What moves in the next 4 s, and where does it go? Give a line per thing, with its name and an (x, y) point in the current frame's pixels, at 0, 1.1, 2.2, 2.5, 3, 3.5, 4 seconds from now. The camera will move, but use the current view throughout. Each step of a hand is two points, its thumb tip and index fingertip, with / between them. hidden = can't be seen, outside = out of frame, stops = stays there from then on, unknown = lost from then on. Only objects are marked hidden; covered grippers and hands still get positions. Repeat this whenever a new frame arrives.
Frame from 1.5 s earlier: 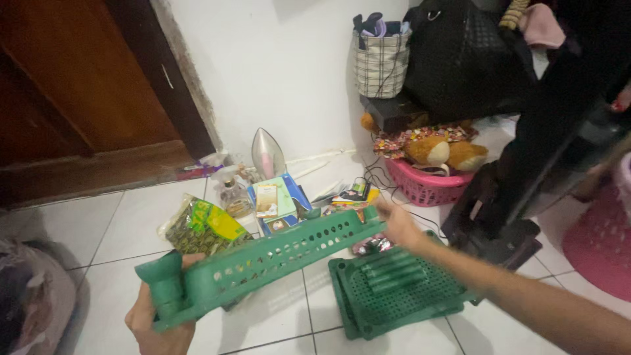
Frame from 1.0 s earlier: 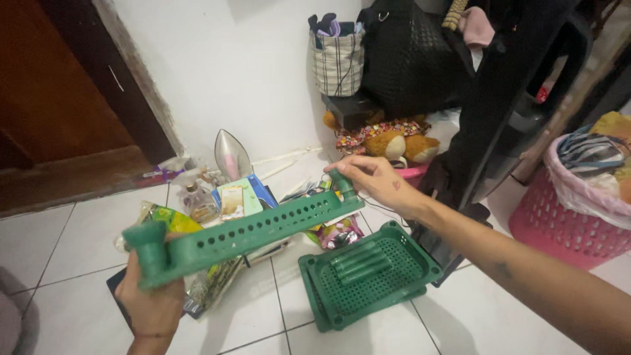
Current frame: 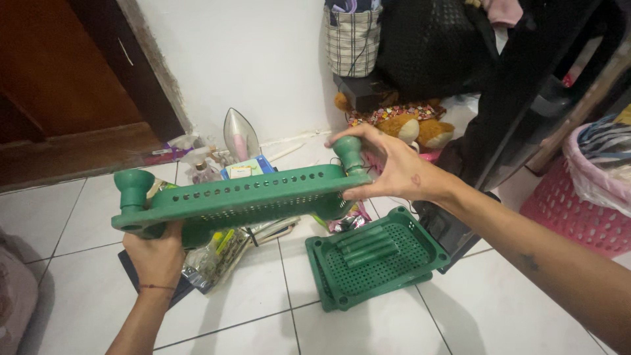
green perforated plastic tray with feet: (246, 200) (242, 263) outside outside (228, 344) (224, 331) (229, 340)
pink checked towel: hidden outside (203, 312) stops
left hand: (183, 212)/(168, 204) outside/(198, 339) outside outside outside outside outside
right hand: (346, 203)/(334, 144) (278, 226)/(280, 181) (246, 281)/(251, 288) (262, 289)/(267, 273) (280, 285)/(282, 268) (277, 287)/(280, 267) (273, 286)/(279, 268)

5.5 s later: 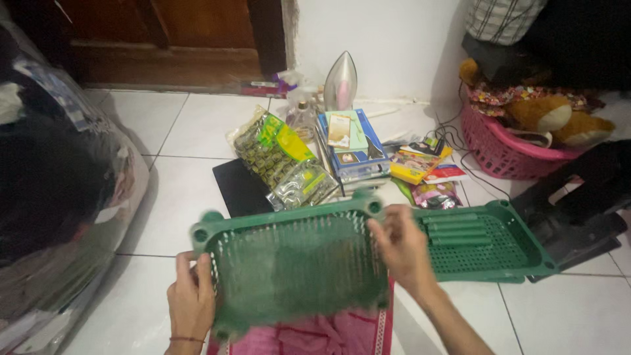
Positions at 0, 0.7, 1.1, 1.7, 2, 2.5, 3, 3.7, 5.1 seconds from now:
green perforated plastic tray with feet: (298, 268) (313, 295) (315, 304) (310, 304) (312, 302) (310, 295) (309, 308) (286, 235) (253, 253)
left hand: (205, 264)/(202, 264) (259, 233)/(231, 214) (271, 237)/(247, 215) (261, 233)/(237, 215) (258, 307)/(227, 282) (245, 300)/(213, 282) (250, 313)/(236, 302) (200, 249)/(179, 237) (271, 232)/(255, 219)
right hand: (373, 230)/(385, 219) (344, 216)/(355, 193) (334, 229)/(345, 202) (345, 221)/(355, 200) (381, 267)/(396, 240) (375, 280)/(394, 255) (374, 296)/(375, 287) (397, 243)/(406, 221) (332, 269)/(307, 216)

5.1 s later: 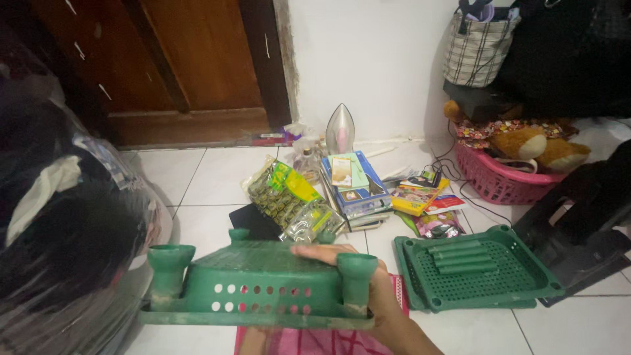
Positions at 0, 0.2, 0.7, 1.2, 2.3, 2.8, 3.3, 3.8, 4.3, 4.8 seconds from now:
green perforated plastic tray with feet: (264, 281) (264, 268) (293, 243) (302, 227) (302, 204) (333, 313) (337, 314) (334, 319) (337, 319) (341, 321)
green plastic tube: (466, 268) (466, 268) (466, 268) (466, 268) (466, 268) (466, 268) (464, 272) (452, 260) (392, 244) (383, 246)
left hand: (279, 265)/(265, 255) (285, 262)/(271, 255) (280, 277)/(229, 256) (242, 237)/(237, 214) (242, 227)/(230, 225) (281, 305)/(273, 300) (274, 304)/(274, 304) (275, 305)/(278, 306) stops
right hand: (325, 279)/(305, 240) (316, 286)/(306, 242) (331, 256)/(321, 227) (330, 251)/(333, 194) (378, 213)/(399, 175) (397, 298)/(395, 296) (466, 261)/(492, 279) (458, 249)/(465, 253) (410, 221)/(397, 243) (378, 232)/(379, 247)

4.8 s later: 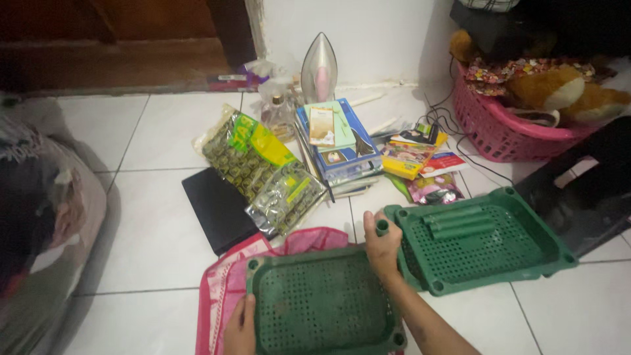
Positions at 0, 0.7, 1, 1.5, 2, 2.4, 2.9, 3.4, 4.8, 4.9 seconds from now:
green perforated plastic tray with feet: (323, 304) (326, 306) (326, 306) (326, 306) (326, 306) (326, 306) (316, 307) (315, 304) (314, 283) (314, 275)
green plastic tube: (381, 235) (431, 209) (414, 209) (435, 222) (412, 230) stops
green plastic tube: (463, 230) (463, 230) (463, 230) (463, 230) (456, 238) (472, 256) (425, 331) (410, 333) (395, 285) (393, 282)
left hand: (250, 298)/(249, 292) (390, 248)/(384, 207) (396, 229)/(393, 228) (401, 231)/(399, 223) (383, 218)/(385, 199) (293, 251)/(300, 241) (360, 316)/(359, 298) (361, 312)/(360, 300) (362, 277)/(366, 269) (368, 269)/(370, 262)
right hand: (372, 213)/(373, 231) (353, 238)/(359, 247) (360, 244)/(365, 236) (367, 245)/(368, 231) (464, 229)/(510, 230) (485, 220)/(497, 225) (423, 294)/(425, 317) (398, 308)/(402, 334) (381, 275)/(385, 286) (380, 259)/(386, 272)

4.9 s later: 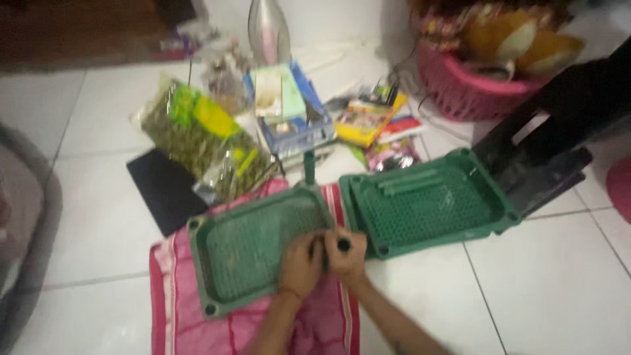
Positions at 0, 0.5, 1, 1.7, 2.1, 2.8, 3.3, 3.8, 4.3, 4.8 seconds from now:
green perforated plastic tray with feet: (262, 247) (266, 254) (267, 260) (265, 244) (275, 235) (290, 233) (289, 227) (287, 226) (291, 233) (293, 229)
green plastic tube: (340, 248) (344, 251) (346, 245) (343, 227) stops
green plastic tube: (411, 186) (411, 186) (411, 186) (410, 195) (418, 191) (263, 196) (201, 194) (185, 202) (195, 204) (194, 201)
left hand: (319, 237)/(323, 230) (321, 249)/(314, 231) (319, 252)/(315, 238) (287, 235)/(279, 218) (220, 245)/(199, 243) (234, 239)/(216, 229) (231, 238)/(212, 228) (235, 235)/(210, 224) (227, 242)/(207, 232) (239, 239)/(218, 228)
right hand: (328, 226)/(336, 238) (339, 228)/(337, 237) (334, 234)/(339, 248) (404, 176)/(425, 169) (418, 182)/(451, 180) (257, 169)/(261, 188) (188, 172)/(194, 184) (168, 184)/(175, 190) (171, 195)/(178, 202) (176, 183)/(183, 195)

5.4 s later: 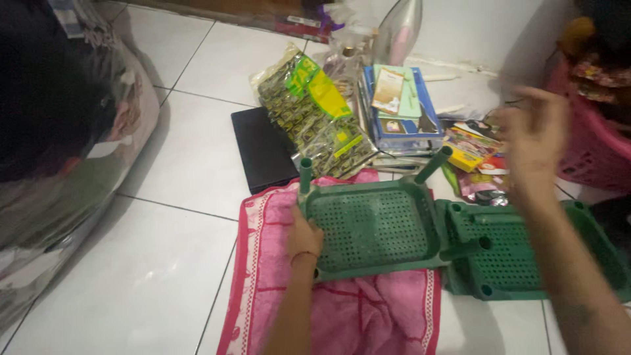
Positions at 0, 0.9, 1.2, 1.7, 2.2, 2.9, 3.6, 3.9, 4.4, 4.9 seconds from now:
green perforated plastic tray with feet: (373, 227) (370, 235) (374, 229) (380, 227) (377, 227) (371, 232) (364, 225) (376, 243) (376, 271) (368, 281)
green plastic tube: (433, 165) (433, 165) (433, 165) (433, 165) (433, 165) (433, 165) (429, 167) (442, 200) (457, 237) hidden
green plastic tube: (465, 248) (465, 248) (465, 248) (465, 248) (465, 248) (465, 248) (473, 245) (512, 254) (512, 229) hidden
green plastic tube: (306, 176) (306, 176) (306, 176) (306, 176) (306, 176) (306, 176) (297, 163) (303, 168) (298, 233) hidden
green plastic tube: (501, 217) (533, 230) (433, 248) (339, 251) (322, 266) (320, 274) (309, 233) (317, 196) (273, 199) hidden
left hand: (312, 221)/(299, 208) (314, 224)/(300, 211) (317, 219)/(303, 208) (317, 207)/(308, 206) (318, 209)/(312, 205) (317, 218)/(312, 208) (301, 210)/(295, 202) (311, 214)/(313, 222) (290, 240)/(295, 255) (295, 220)/(280, 236)
right hand: (507, 124)/(519, 108) (551, 205)/(552, 210) (443, 208)/(422, 233) (331, 229)/(326, 238) (301, 255)/(305, 265) (303, 261)/(314, 278) (495, 180)/(493, 160) (555, 186)/(495, 188) (514, 291)/(471, 253) (464, 228)/(431, 241)

